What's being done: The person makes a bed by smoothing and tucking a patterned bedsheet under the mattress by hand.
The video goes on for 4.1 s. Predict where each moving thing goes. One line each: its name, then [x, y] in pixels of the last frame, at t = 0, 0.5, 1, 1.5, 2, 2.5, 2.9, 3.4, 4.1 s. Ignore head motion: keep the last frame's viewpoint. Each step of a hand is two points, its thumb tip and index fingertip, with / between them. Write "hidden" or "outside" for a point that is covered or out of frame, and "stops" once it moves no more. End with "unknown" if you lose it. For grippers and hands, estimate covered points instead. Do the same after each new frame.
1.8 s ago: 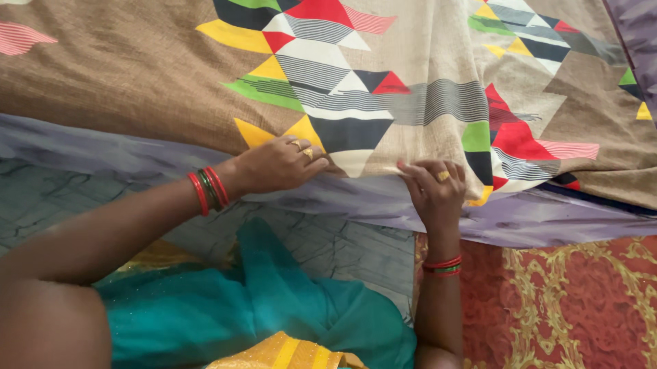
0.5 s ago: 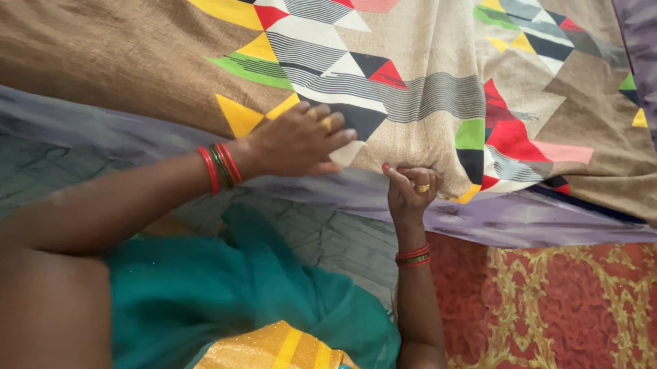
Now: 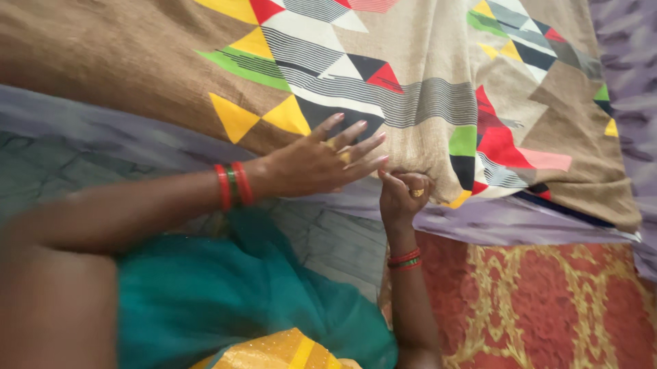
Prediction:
beige geometric patterned bedsheet: [339, 82] [323, 92] [305, 98] [306, 96] [306, 79] [289, 64] [279, 59] [291, 49] [287, 48]
left hand: [346, 182]/[379, 156] [364, 167]/[385, 142] [378, 191]/[391, 164] [373, 217]/[379, 167] [362, 157]/[358, 132] [291, 139]/[288, 121] [309, 154]/[311, 124] [324, 114]/[324, 97] [310, 150]/[312, 132]
right hand: [384, 171]/[381, 176] [432, 181]/[436, 175] [440, 148]/[461, 150] [442, 139]/[456, 150] [444, 145]/[459, 145] [465, 146]/[484, 139] [360, 172]/[359, 159] [328, 184]/[325, 150] [390, 153]/[411, 134]

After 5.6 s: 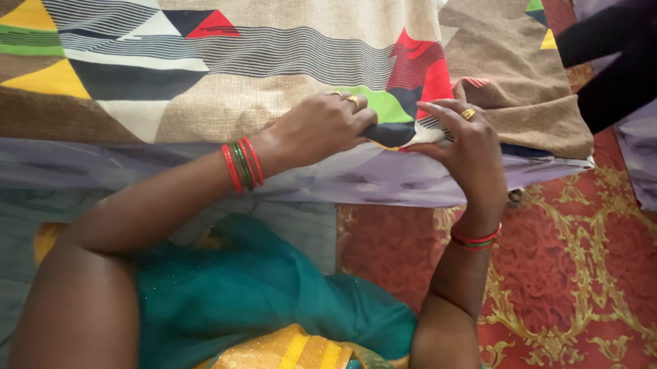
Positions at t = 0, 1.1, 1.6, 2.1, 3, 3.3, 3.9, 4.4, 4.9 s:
beige geometric patterned bedsheet: [277, 62] [281, 65] [278, 67] [282, 72] [273, 75] [264, 81] [268, 84] [273, 75] [283, 86]
left hand: [368, 141]/[363, 120] [383, 152]/[374, 120] [375, 155]/[379, 116] [371, 158]/[378, 130] [375, 143]/[363, 128] [373, 117]/[363, 106] [366, 164]/[378, 146] [350, 194]/[368, 175] [297, 162]/[300, 153]
right hand: [410, 148]/[422, 104] [445, 124]/[455, 75] [490, 122]/[494, 108] [456, 156]/[473, 119] [433, 142]/[448, 132] [417, 140]/[418, 96] [435, 149]/[431, 123] [356, 184]/[382, 134] [383, 160]/[374, 148]

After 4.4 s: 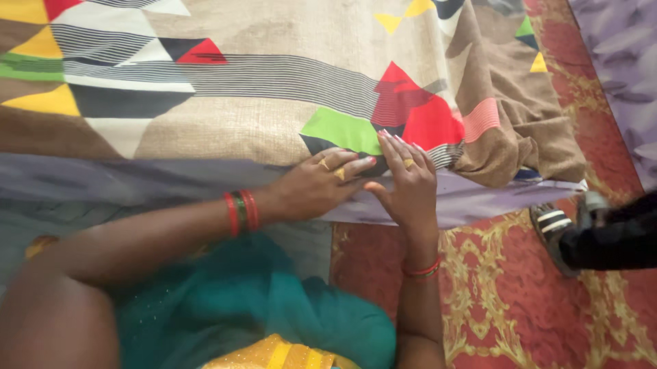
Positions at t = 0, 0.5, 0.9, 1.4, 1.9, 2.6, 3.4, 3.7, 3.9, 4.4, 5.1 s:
beige geometric patterned bedsheet: [277, 77] [287, 88] [266, 93] [246, 122] [227, 142] [223, 142] [285, 96] [290, 83] [306, 76] [338, 70] [357, 89]
left hand: [352, 191]/[370, 173] [300, 161]/[304, 151] [292, 168]/[291, 167] [298, 189]/[295, 190] [305, 202]/[304, 198] [307, 203]/[299, 205] [322, 195]/[300, 174] [376, 181]/[371, 136] [360, 165]/[347, 134] [367, 157]/[351, 128] [401, 186]/[400, 172]
right hand: [358, 182]/[382, 133] [385, 159]/[376, 147] [384, 162]/[374, 147] [386, 175]/[374, 159] [385, 177]/[373, 167] [387, 179]/[365, 161] [371, 175]/[360, 149] [361, 174]/[361, 154] [389, 179]/[380, 162] [462, 162]/[476, 150] [521, 200]/[512, 182]

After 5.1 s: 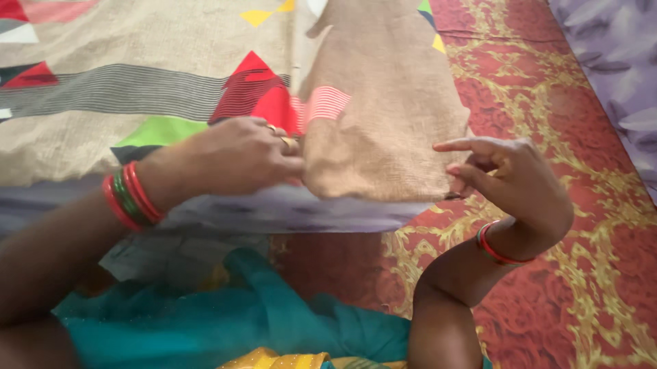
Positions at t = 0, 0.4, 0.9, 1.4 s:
beige geometric patterned bedsheet: [210, 87] [210, 90] [199, 86] [192, 69]
left hand: [295, 185]/[294, 169] [303, 161]/[299, 140] [318, 182]/[318, 170] [314, 208]/[301, 163]
right hand: [449, 173]/[439, 154] [385, 180]/[393, 153] [394, 141]/[397, 123] [395, 141]/[400, 124]

